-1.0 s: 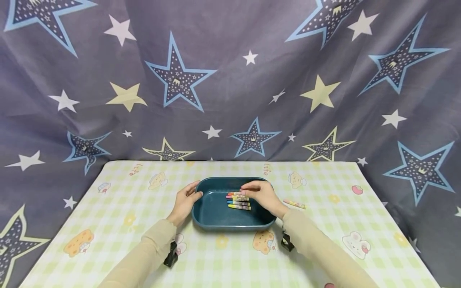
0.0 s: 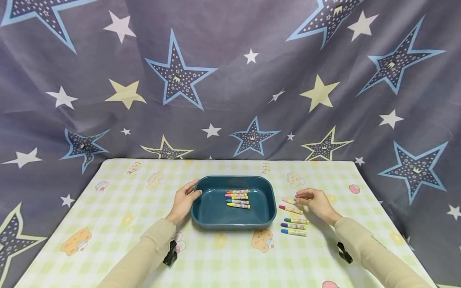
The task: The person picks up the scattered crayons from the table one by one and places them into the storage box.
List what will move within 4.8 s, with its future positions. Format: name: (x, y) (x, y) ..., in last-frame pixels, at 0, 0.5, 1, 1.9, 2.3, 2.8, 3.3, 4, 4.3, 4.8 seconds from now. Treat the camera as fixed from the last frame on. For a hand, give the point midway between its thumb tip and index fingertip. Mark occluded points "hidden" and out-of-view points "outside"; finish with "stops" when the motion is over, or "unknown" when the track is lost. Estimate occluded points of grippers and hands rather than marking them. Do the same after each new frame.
pale peach crayon: (292, 202) (293, 202) (293, 201) (282, 182) (250, 189) (238, 196) stops
right hand: (289, 196) (288, 200) (289, 198) (272, 179) (247, 188) (234, 194) (233, 197) (230, 193) (233, 189) (257, 184)

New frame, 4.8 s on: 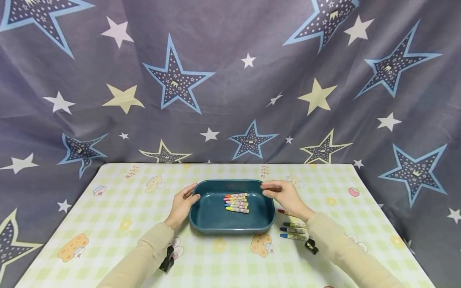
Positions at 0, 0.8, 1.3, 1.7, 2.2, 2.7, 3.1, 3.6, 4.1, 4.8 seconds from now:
dark magenta crayon: (288, 213) (288, 213) (289, 213) (290, 213) (290, 211) (291, 191) (262, 190) (236, 200) (235, 210) (231, 228)
right hand: (255, 188) (284, 210) (284, 211) (284, 211) (287, 208) (287, 190) (259, 189) (233, 199) (232, 208) (230, 206)

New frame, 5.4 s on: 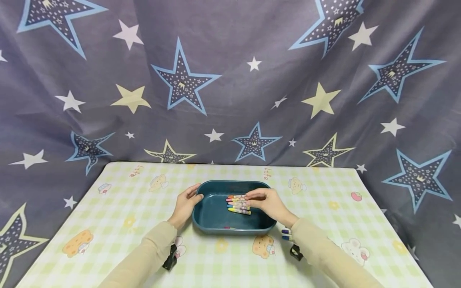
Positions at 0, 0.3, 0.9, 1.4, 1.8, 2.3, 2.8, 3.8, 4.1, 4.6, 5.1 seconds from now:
green crayon: (298, 227) (298, 227) (298, 227) (296, 227) (296, 226) (293, 205) (258, 199) (239, 210) (238, 225) stops
right hand: (241, 198) (265, 199) (292, 220) (290, 224) (290, 223) (287, 204) (253, 197) (234, 207) (233, 206) (230, 202) (240, 198)

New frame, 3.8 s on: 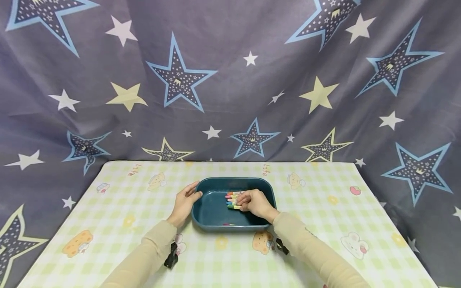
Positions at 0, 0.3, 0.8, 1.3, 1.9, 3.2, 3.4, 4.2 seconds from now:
green crayon: (238, 207) (237, 222) stops
purple crayon: (293, 228) (293, 228) (293, 228) (293, 228) (293, 228) (292, 225) (292, 224) (289, 205)
right hand: (233, 204) (232, 203) (229, 200) (239, 195) (279, 204) (283, 223) (283, 222) (282, 204)

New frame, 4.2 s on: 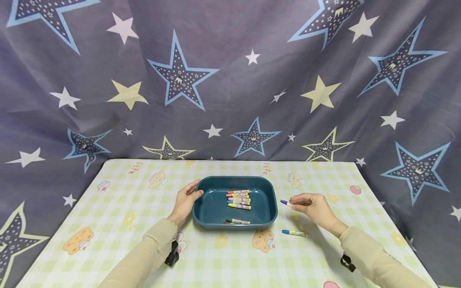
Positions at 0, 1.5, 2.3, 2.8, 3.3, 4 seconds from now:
purple crayon: (290, 204) (237, 207) (238, 218) stops
right hand: (283, 203) (231, 205) (233, 195) (256, 196) (283, 212) (283, 228)

